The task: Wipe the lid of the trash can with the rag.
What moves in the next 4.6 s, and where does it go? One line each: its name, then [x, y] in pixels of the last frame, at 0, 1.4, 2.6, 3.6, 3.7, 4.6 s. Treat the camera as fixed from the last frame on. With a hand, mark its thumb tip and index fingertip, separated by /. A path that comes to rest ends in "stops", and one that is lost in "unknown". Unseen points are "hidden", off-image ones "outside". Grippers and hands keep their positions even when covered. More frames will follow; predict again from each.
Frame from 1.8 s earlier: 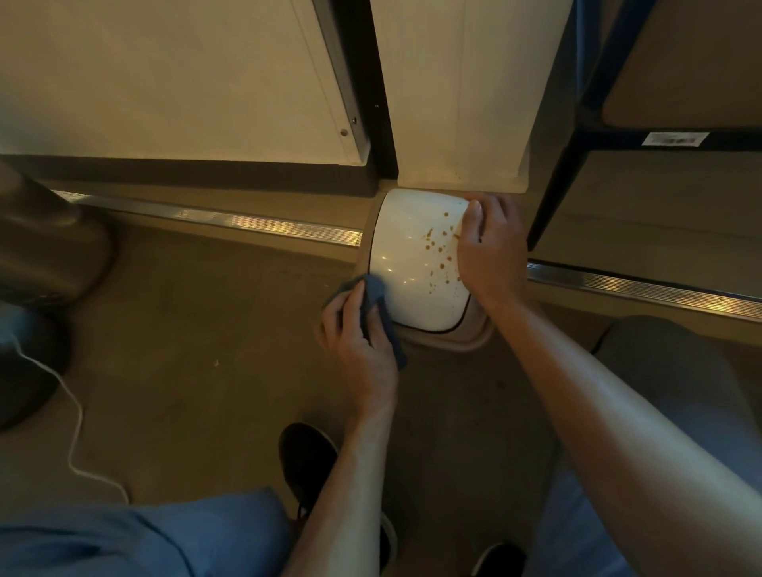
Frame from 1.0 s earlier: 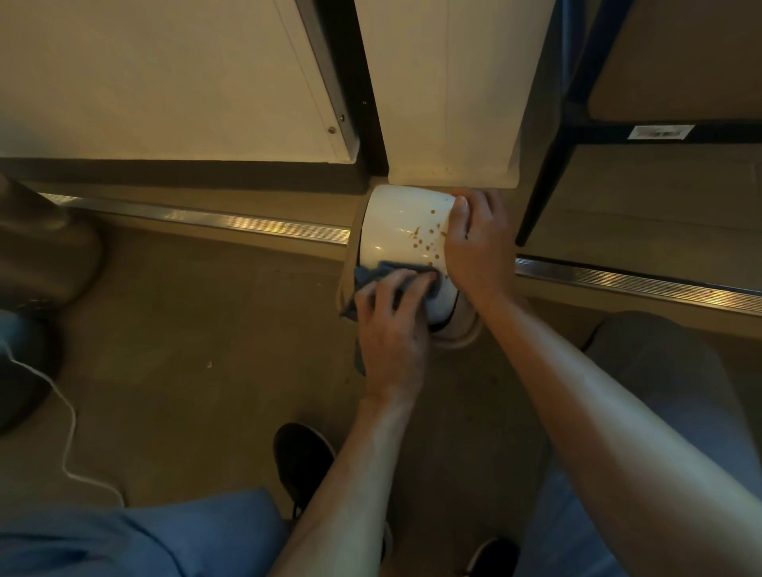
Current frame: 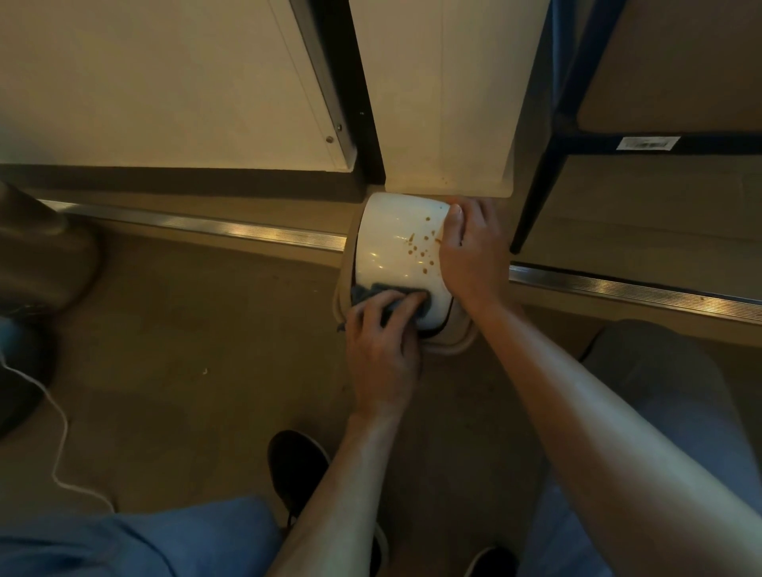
blue rag: [387, 301] [384, 315] [422, 305] [500, 260] [497, 242] [445, 197]
left hand: [413, 315]/[412, 292] [411, 337]/[416, 317] [412, 268]/[405, 234] [391, 202]/[387, 182] [397, 206]/[396, 189] [385, 204]/[397, 195]
right hand: [456, 209]/[447, 209] [455, 210]/[445, 212] [467, 193]/[463, 176] [510, 183]/[501, 181] [499, 169]/[490, 167] [446, 185]/[442, 200]

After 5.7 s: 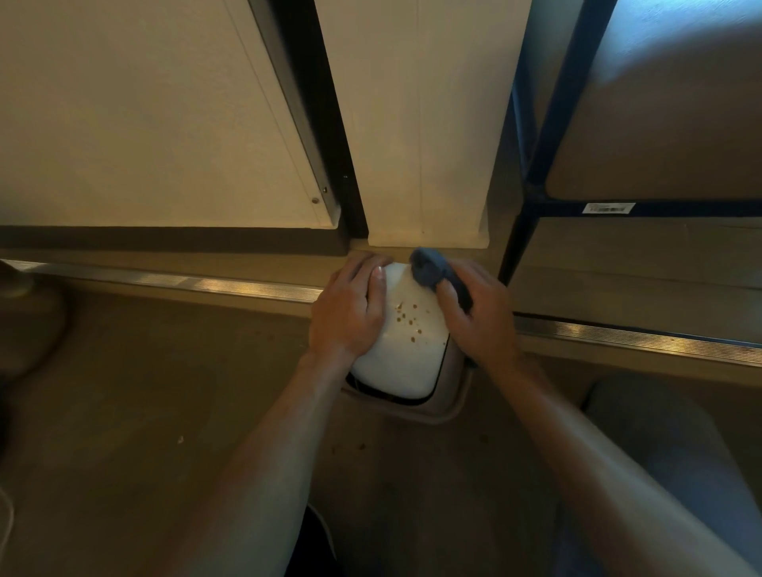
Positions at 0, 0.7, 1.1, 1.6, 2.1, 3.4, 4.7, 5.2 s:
blue rag: [441, 274] [430, 275] [431, 275] [427, 276] [441, 280] [443, 314] [440, 274] [440, 290]
left hand: [376, 270]/[386, 260] [375, 268]/[384, 258] [375, 267]/[383, 258] [373, 267]/[383, 259] [374, 269]/[384, 258] [384, 269]/[402, 261] stops
right hand: [439, 280]/[432, 275] [431, 280]/[427, 276] [428, 281]/[428, 272] [422, 284]/[426, 269] [432, 284]/[440, 273] [433, 331]/[457, 306] [433, 280]/[446, 271] [423, 303]/[450, 281]

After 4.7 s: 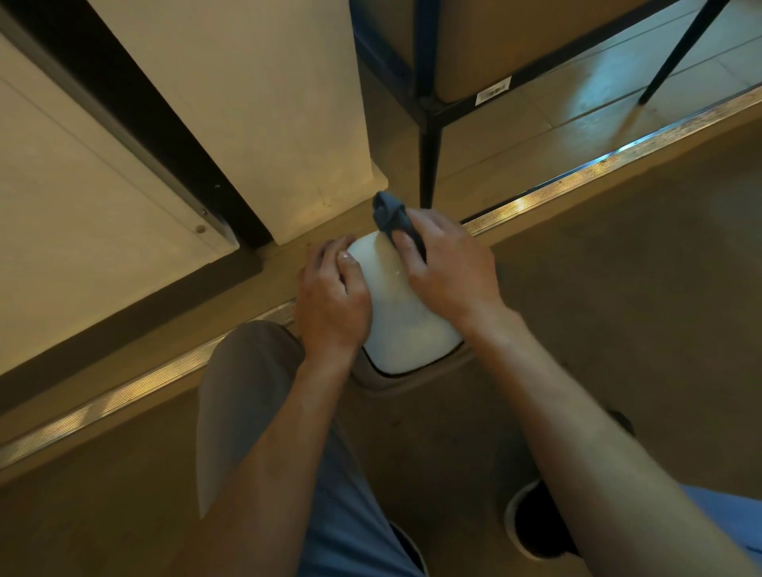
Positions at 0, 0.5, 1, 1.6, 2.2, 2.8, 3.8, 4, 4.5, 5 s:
blue rag: [401, 225] [412, 238] [424, 263] [401, 228] [464, 254] [440, 255] [402, 236] [404, 230] [441, 264] [465, 292]
right hand: [401, 233]/[402, 219] [406, 259]/[413, 225] [408, 297]/[417, 256] [381, 212]/[385, 224] [449, 204]/[434, 226] [434, 275]/[438, 242] [396, 227]/[401, 219] [390, 212]/[396, 214] [432, 205]/[425, 225] [473, 250]/[459, 254]

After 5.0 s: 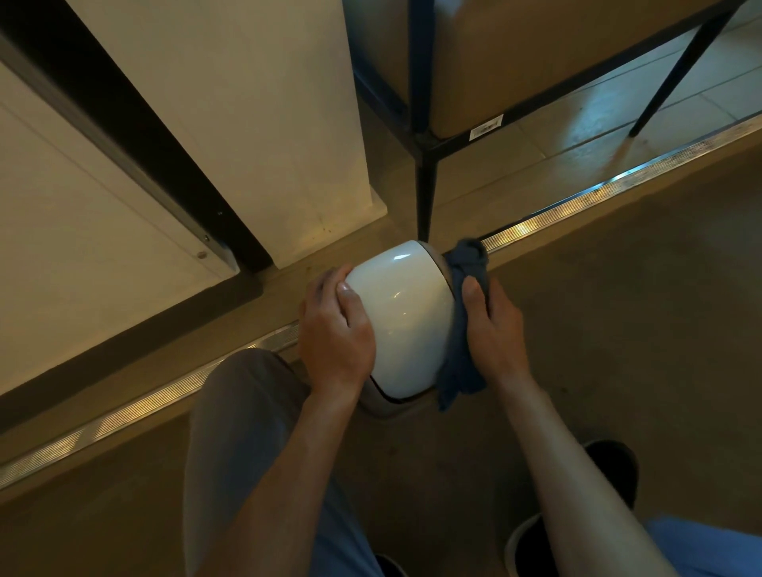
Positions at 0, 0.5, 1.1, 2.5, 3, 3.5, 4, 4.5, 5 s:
blue rag: [460, 321] [448, 312] [392, 262] [468, 344] [476, 319] [469, 285] [466, 291] [402, 260] [347, 266]
left hand: [343, 284]/[346, 266] [343, 283]/[345, 265] [340, 281]/[348, 263] [344, 284]/[345, 265] [341, 284]/[344, 265] [342, 283]/[347, 264] [346, 282]/[348, 266] [349, 254]/[365, 238] [313, 246]/[299, 215]
right hand: [467, 280]/[453, 283] [450, 277]/[440, 277] [380, 277]/[379, 252] [484, 308]/[467, 310] [474, 274]/[454, 283] [452, 244]/[436, 261] [461, 241]/[443, 252] [408, 214]/[382, 227] [361, 231]/[351, 214]

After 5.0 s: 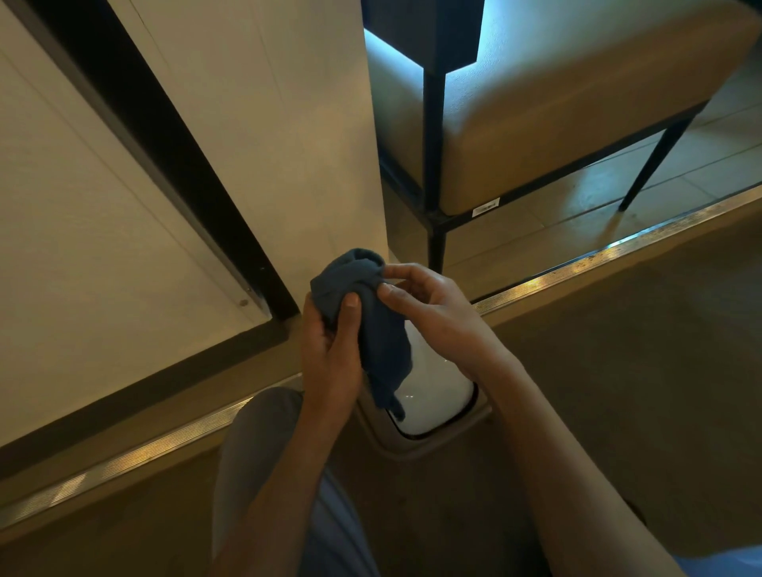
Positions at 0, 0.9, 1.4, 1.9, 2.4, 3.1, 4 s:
blue rag: [371, 315] [373, 312] [380, 311] [395, 301] [385, 307] [371, 314] [340, 380]
left hand: [347, 299]/[336, 275] [375, 308]/[379, 305] [399, 290]/[403, 308] [402, 290]/[409, 311] [395, 294]/[399, 313] [389, 298]/[392, 316] [338, 325]/[354, 336]
right hand: [384, 289]/[376, 275] [415, 310]/[407, 301] [419, 308]/[411, 301] [420, 307]/[412, 301] [418, 306]/[409, 301] [421, 307]/[412, 301] [383, 321]/[400, 316]

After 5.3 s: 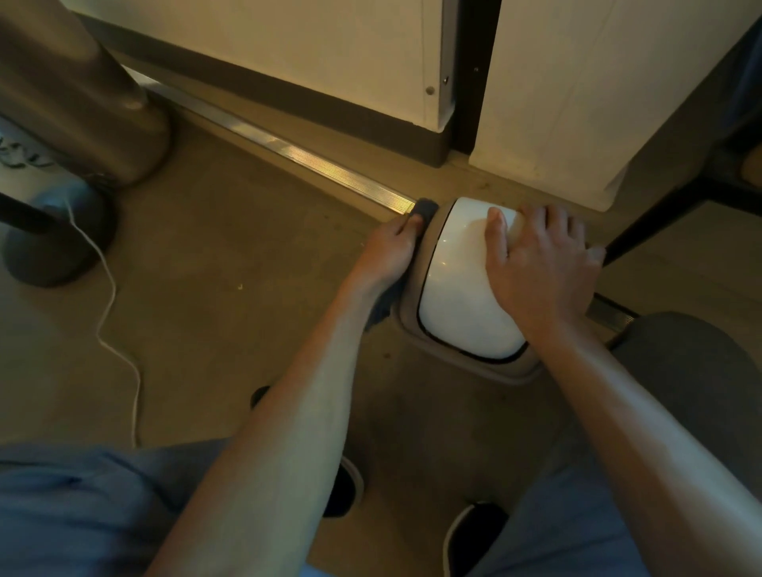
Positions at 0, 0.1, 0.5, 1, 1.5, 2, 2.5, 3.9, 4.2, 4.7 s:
blue rag: [402, 264] [407, 257] [398, 280] [396, 328] [397, 319] [404, 338] [481, 362] [436, 268] [451, 259] [456, 277]
left hand: [417, 213]/[433, 234] [421, 209]/[438, 229] [412, 229]/[428, 251] [397, 268]/[417, 284] [392, 289]/[409, 302] [415, 342]/[397, 326] [492, 382]/[486, 354] [440, 288]/[431, 261] [475, 202]/[466, 192] [462, 257]/[457, 224]
right hand: [500, 212]/[530, 219] [500, 211]/[532, 219] [499, 212]/[529, 214] [501, 213]/[530, 218] [500, 213]/[530, 215] [501, 212]/[530, 214] [501, 211]/[532, 209] [513, 213]/[525, 213] [528, 213]/[526, 218] [531, 214]/[528, 222]

